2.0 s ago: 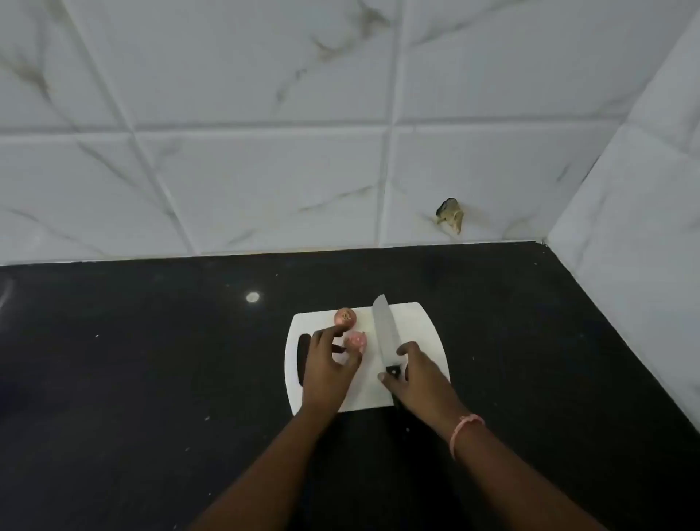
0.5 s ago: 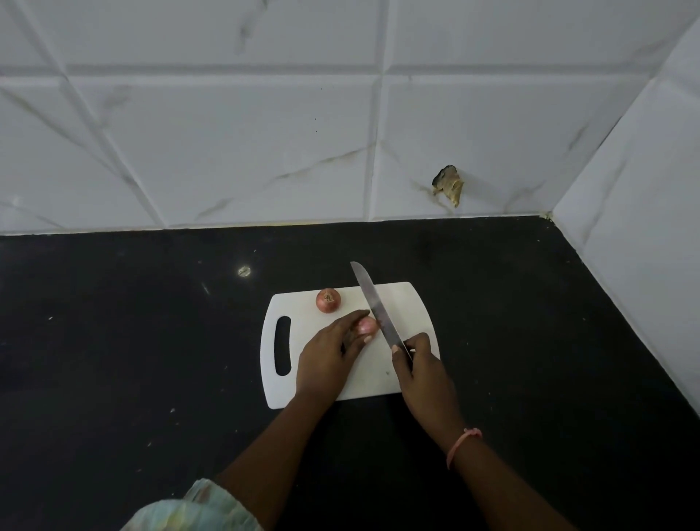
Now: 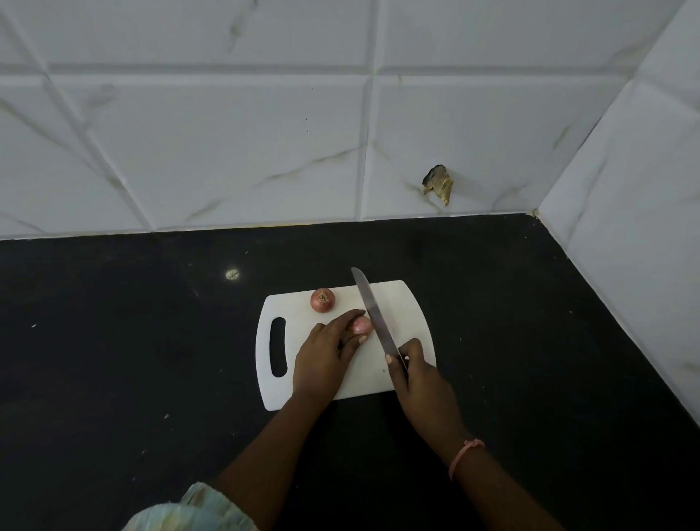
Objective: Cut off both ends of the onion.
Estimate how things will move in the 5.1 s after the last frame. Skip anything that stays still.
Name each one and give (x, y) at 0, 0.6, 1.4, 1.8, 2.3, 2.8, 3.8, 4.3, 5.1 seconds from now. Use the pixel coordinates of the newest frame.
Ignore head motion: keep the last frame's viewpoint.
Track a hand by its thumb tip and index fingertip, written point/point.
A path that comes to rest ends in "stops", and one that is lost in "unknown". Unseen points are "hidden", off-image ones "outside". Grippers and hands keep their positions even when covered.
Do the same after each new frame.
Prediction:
small red onion: (361, 326) (361, 327) (365, 328) (365, 327) (366, 327) (362, 329) (347, 325) (352, 330) (357, 332)
black-handled kitchen knife: (381, 326) (383, 326) (386, 323) (385, 319) (381, 319) (376, 325) (378, 329) (416, 301) (397, 323)
left hand: (361, 331)/(358, 310) (362, 331)/(356, 310) (361, 332)/(358, 307) (360, 330)/(357, 306) (362, 330)/(358, 307) (369, 336)/(361, 315) (354, 331)/(342, 312) (359, 335)/(353, 315) (365, 339)/(357, 315)
right hand: (387, 355)/(394, 358) (392, 348)/(396, 348) (389, 338)/(396, 353) (387, 334)/(393, 345) (383, 331)/(390, 343) (381, 340)/(389, 347) (380, 343)/(389, 349) (421, 326)/(429, 326) (399, 341)/(406, 352)

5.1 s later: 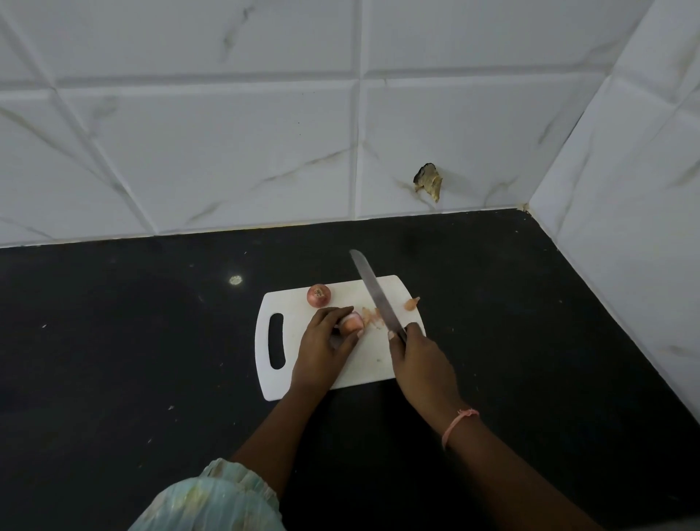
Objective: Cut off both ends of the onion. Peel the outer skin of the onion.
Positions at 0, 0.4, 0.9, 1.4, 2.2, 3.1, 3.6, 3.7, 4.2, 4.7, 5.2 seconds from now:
small red onion: (351, 324) (351, 325) (352, 326) (354, 327) (347, 323) (321, 310) (372, 293) (380, 290) (384, 285) (373, 282) (370, 287)
black-handled kitchen knife: (386, 311) (368, 322) (366, 323) (366, 320) (387, 301) (334, 268) stops
left hand: (359, 330)/(351, 307) (359, 333)/(351, 310) (361, 335)/(355, 312) (363, 338)/(356, 316) (356, 327)/(346, 305) (329, 311)/(315, 298) (363, 284)/(362, 292) (372, 284)/(370, 288) (385, 286)/(386, 270) (368, 283)/(375, 271) (363, 279)/(374, 280)
right hand: (391, 330)/(398, 341) (375, 337)/(384, 345) (378, 335)/(385, 334) (374, 338)/(382, 342) (394, 326)/(395, 304) (355, 345)/(371, 309) (376, 295)/(383, 284) (382, 288)/(389, 279) (403, 272)/(395, 274) (376, 284)/(385, 276) (381, 282)/(384, 277)

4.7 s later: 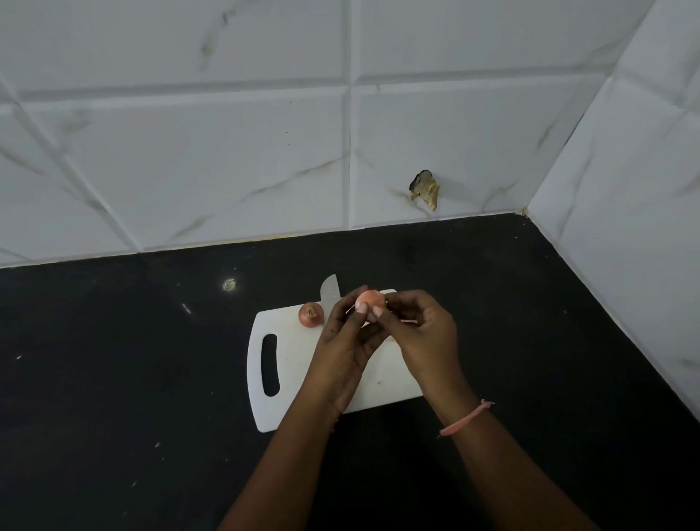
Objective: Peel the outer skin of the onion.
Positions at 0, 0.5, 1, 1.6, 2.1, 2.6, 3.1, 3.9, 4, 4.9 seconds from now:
left hand: (365, 306)/(373, 292) (360, 301)/(372, 300) (356, 306)/(375, 309) (363, 310)/(361, 286) (372, 311)/(377, 300) (355, 305)/(365, 291) (354, 300)/(368, 289) (370, 309)/(373, 289) (372, 311)/(373, 288) (364, 308)/(365, 283)
right hand: (374, 307)/(384, 298) (380, 306)/(383, 300) (393, 305)/(394, 302) (379, 302)/(383, 284) (381, 295)/(374, 304) (374, 289)/(373, 286) (373, 304)/(373, 291) (382, 301)/(390, 306) (389, 300)/(395, 306) (384, 302)/(380, 290)

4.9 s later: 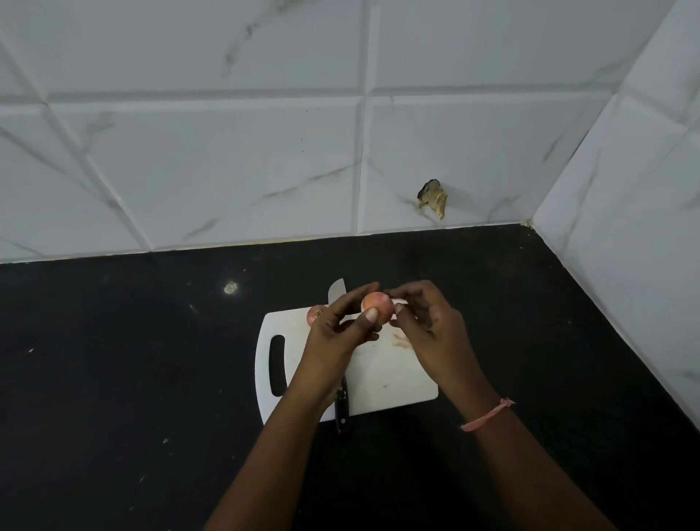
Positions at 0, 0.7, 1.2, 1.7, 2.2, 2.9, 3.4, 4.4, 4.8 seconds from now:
small red onion: (377, 308) (375, 308) (368, 306) (366, 304) (358, 297) (368, 299) stops
left hand: (375, 310)/(376, 286) (363, 293)/(386, 297) (356, 278)/(388, 297) (357, 269)/(372, 315) (338, 272)/(379, 294) (359, 276)/(376, 298) (364, 278)/(369, 293) (367, 285)/(383, 280) (354, 278)/(383, 284)
right hand: (394, 306)/(391, 293) (380, 314)/(384, 301) (378, 310)/(384, 299) (376, 308)/(376, 307) (409, 302)/(404, 295) (378, 301)/(379, 298) (381, 297)/(380, 290) (369, 306)/(369, 276) (364, 313)/(376, 293)

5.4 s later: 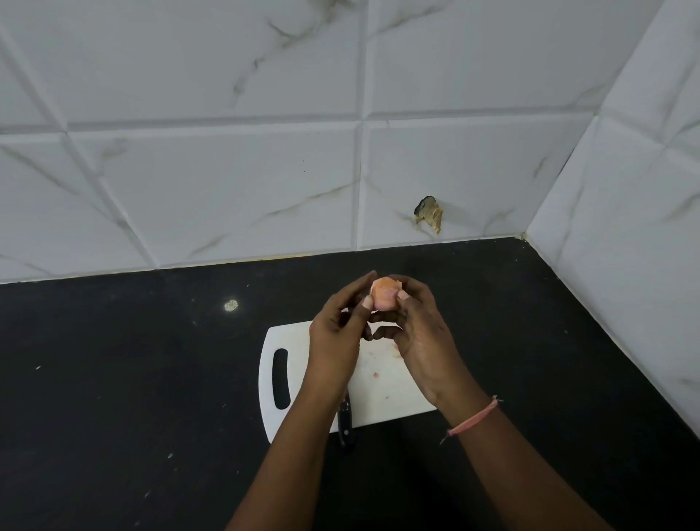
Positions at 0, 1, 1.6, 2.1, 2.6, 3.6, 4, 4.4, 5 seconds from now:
small red onion: (385, 293) (366, 297) stops
left hand: (369, 300)/(373, 276) (369, 301)/(362, 289) (377, 313)/(358, 291) (375, 313)/(357, 291) (374, 310)/(355, 292) (368, 315)/(359, 292) (373, 315)/(352, 291) (370, 310)/(354, 291) (357, 306)/(363, 294)
right hand: (397, 291)/(386, 280) (388, 308)/(386, 304) (390, 301)/(391, 287) (381, 302)/(381, 287) (380, 299)/(380, 288) (389, 296)/(387, 294) (379, 300)/(380, 294) (382, 297)/(380, 295) (390, 297)/(385, 296)

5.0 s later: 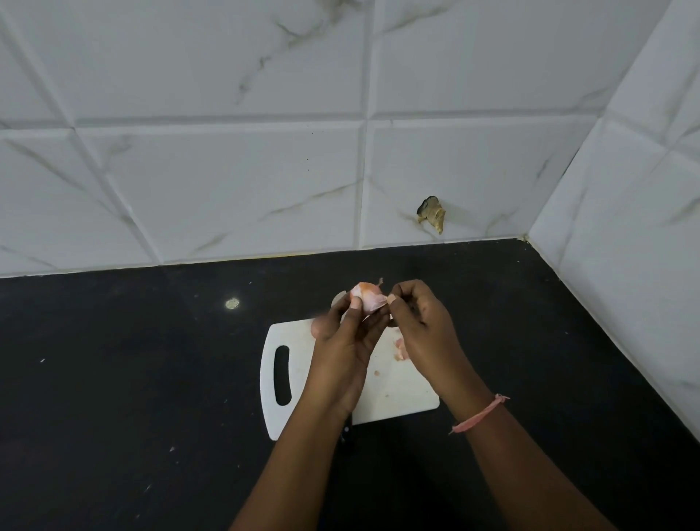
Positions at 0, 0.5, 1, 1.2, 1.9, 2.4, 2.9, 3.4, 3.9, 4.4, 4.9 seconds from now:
small red onion: (367, 298) (357, 300) (360, 306) (360, 304) (360, 302) (358, 302) (358, 305) (355, 303) (356, 308) (353, 304) (350, 310)
left hand: (359, 304)/(366, 292) (365, 301)/(351, 294) (346, 300)/(358, 301) (349, 303)/(356, 296) (354, 301)/(359, 290) (356, 303)/(358, 289) (360, 308)/(359, 293) (360, 310)/(358, 292) (360, 315)/(355, 293) (357, 310)/(353, 286) (366, 315)/(354, 286)
right hand: (392, 295)/(387, 295) (371, 304)/(371, 299) (406, 293)/(411, 297) (410, 317)/(401, 305) (371, 307)/(374, 304) (368, 309)/(372, 302) (363, 311)/(372, 310) (369, 307)/(367, 299) (371, 303)/(371, 300) (367, 303)/(369, 297) (367, 308)/(368, 304)

